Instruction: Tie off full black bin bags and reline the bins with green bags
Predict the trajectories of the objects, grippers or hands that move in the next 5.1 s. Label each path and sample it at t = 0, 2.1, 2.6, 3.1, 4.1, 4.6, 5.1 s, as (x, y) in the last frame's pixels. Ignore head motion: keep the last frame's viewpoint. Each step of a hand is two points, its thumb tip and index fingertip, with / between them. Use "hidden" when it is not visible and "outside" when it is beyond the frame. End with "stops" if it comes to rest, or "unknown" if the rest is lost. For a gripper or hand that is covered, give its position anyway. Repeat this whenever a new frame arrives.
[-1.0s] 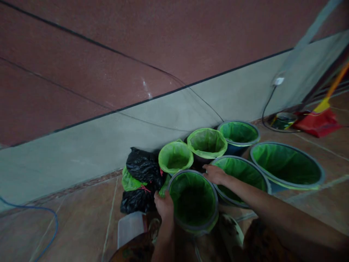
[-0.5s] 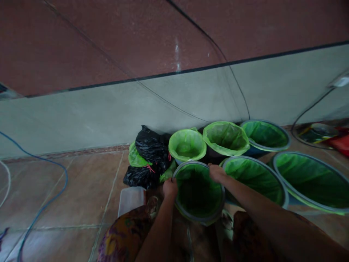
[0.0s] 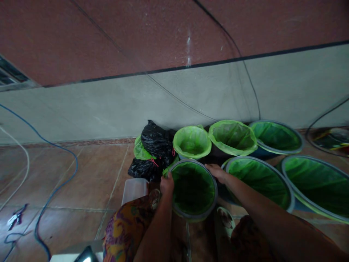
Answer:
round grey-rimmed bin with green liner: (192, 190) (198, 191) (195, 191) (197, 188) (198, 190) (200, 193) (199, 201)
left hand: (169, 173)/(166, 178) (174, 174)/(172, 173) (175, 190)/(170, 186) (175, 189)/(174, 185) (178, 189)/(171, 184) (186, 217)/(184, 199) outside

